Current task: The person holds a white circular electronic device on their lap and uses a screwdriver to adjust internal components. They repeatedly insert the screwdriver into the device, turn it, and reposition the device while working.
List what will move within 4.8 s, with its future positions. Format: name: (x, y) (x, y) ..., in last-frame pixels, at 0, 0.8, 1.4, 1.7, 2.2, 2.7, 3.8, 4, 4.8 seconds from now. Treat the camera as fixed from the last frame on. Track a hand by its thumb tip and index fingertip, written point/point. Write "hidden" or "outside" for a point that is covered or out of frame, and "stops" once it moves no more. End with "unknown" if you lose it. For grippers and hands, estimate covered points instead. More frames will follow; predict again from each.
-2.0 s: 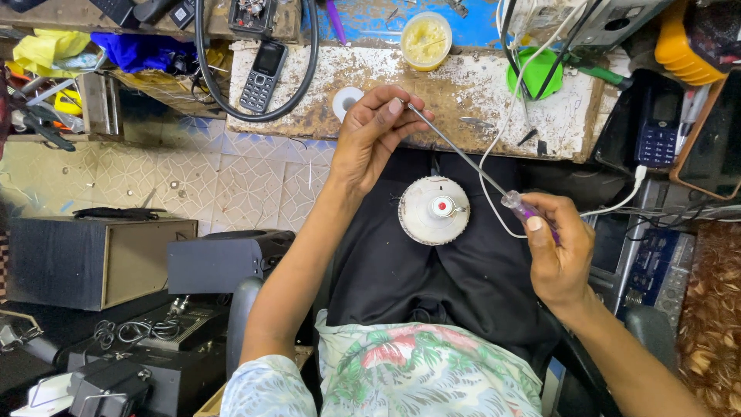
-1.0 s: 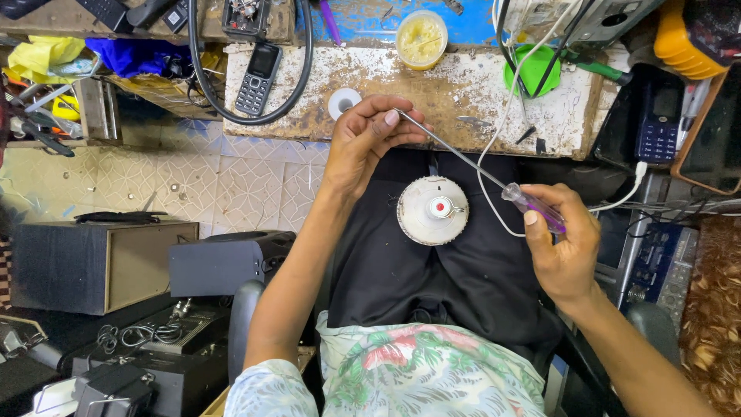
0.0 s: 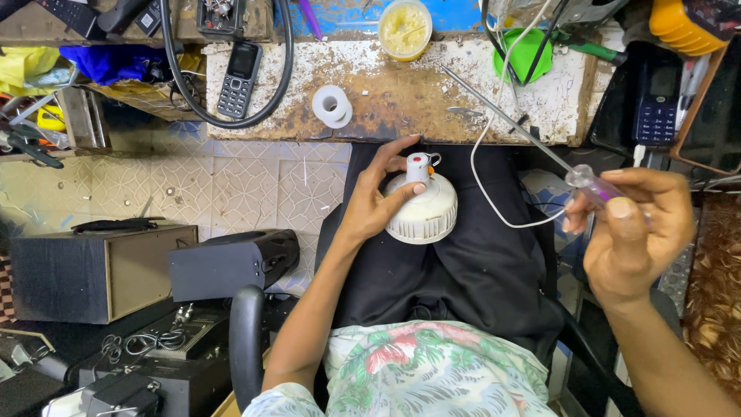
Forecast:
long screwdriver with purple handle: (542, 146) (556, 224) (548, 219) (547, 217) (533, 219) (546, 205) stops
left hand: (422, 185)/(415, 139) (433, 183)/(440, 155) (433, 181)/(440, 153) (433, 182)/(440, 154) (442, 178)/(441, 155) (439, 181)/(440, 158) stops
right hand: (618, 202)/(615, 182) (621, 239)/(614, 230) (602, 230)/(602, 220) (599, 226)/(601, 219) (566, 249)/(582, 228) (608, 211)/(601, 190) (586, 223)/(590, 199) (586, 235)/(590, 207) (581, 220)/(585, 202)

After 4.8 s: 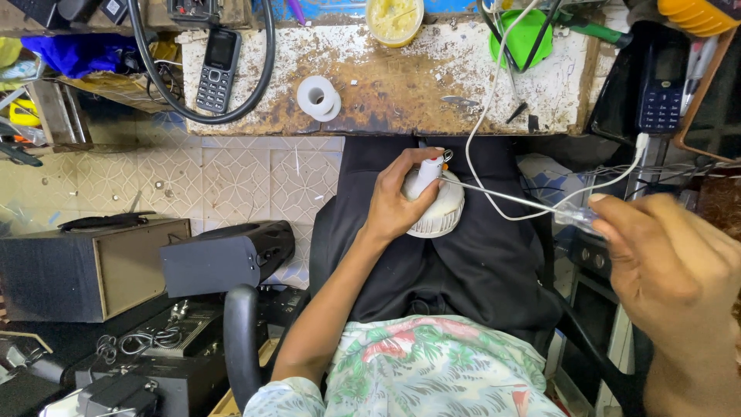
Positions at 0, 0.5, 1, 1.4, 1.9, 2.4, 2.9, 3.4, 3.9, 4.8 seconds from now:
long screwdriver with purple handle: (551, 210) (548, 215) (545, 213) (548, 210) (551, 212) (547, 216) (567, 219) (593, 214) stops
left hand: (441, 180)/(439, 154) (439, 179)/(439, 153) (440, 179)/(440, 153) (441, 180)/(440, 155) (441, 180)/(439, 155) (440, 178)/(439, 153) (444, 189)/(425, 170) (420, 199)/(433, 171) (424, 213)/(438, 189) (422, 182)/(440, 159)
right hand: (594, 222)/(598, 202) (577, 252)/(579, 204) (592, 237)/(577, 211) (590, 229)/(591, 206) (582, 226)/(597, 213) (567, 241)/(585, 214) (608, 231)/(625, 216) (664, 236)/(671, 218) (663, 228)/(669, 213) (663, 225)/(664, 216)

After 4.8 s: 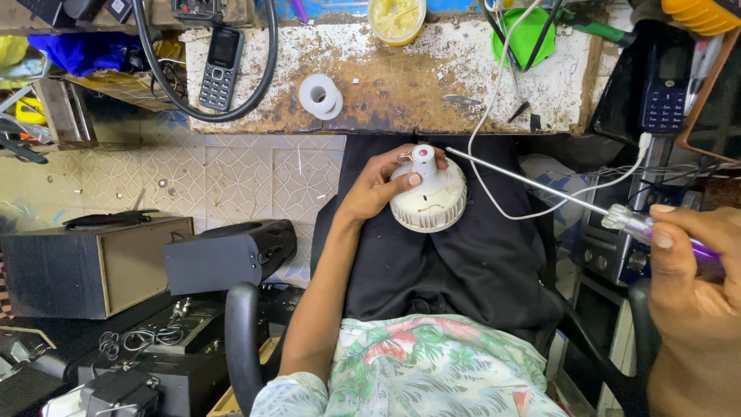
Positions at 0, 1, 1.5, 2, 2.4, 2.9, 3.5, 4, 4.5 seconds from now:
long screwdriver with purple handle: (589, 206) (584, 207) (581, 208) (587, 217) (585, 223) (576, 219) (572, 219) (575, 215) (563, 209)
left hand: (420, 179)/(439, 156) (291, 43)/(296, 42) (286, 32)/(290, 36) (291, 31)/(285, 27) (278, 36)/(289, 32) (370, 99)/(363, 90) (409, 158)/(411, 148) (415, 155)/(417, 146) (414, 148)/(416, 141)
right hand: (660, 221)/(661, 213) (654, 227)/(660, 210) (646, 223)/(656, 210) (654, 239)/(664, 215) (656, 242)/(661, 223) (664, 264)/(664, 230) (656, 263)/(658, 234) (655, 253)/(661, 229) (612, 252)/(644, 223)

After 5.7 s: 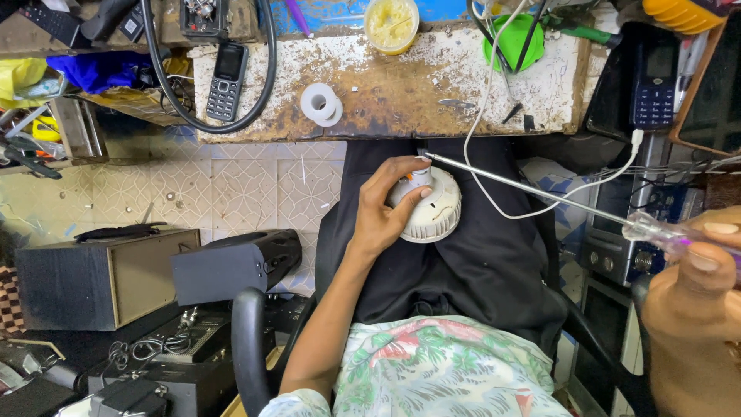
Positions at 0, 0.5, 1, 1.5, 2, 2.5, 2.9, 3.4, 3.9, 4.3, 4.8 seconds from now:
long screwdriver with purple handle: (600, 213) (579, 222) (556, 213) (550, 209) (542, 204) (554, 195) (549, 197) (552, 198) (550, 197) (557, 187) (548, 200)
right hand: (718, 244)/(728, 258) (637, 220)/(658, 226) (603, 214)/(618, 217) (594, 211)/(609, 214) (577, 220)/(607, 199) (621, 200)/(596, 169) (597, 217)/(601, 179) (597, 197)/(608, 192) (599, 222)/(612, 175) (603, 192)/(612, 160) (582, 204)/(592, 197)

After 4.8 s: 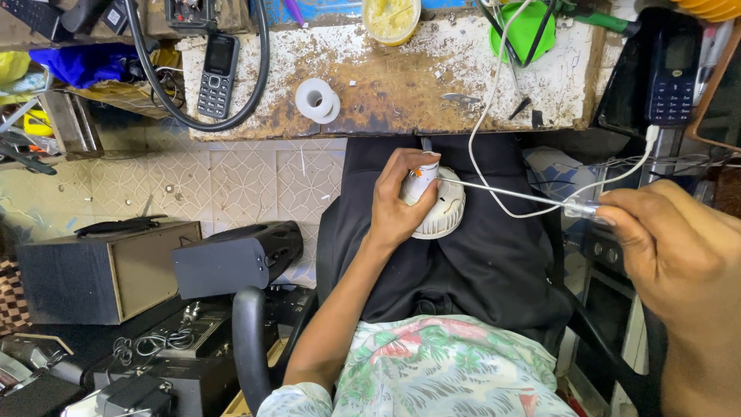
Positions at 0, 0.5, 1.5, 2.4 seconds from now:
right hand: (598, 210)/(608, 201) (602, 222)/(604, 188) (597, 206)/(605, 189) (607, 213)/(590, 200)

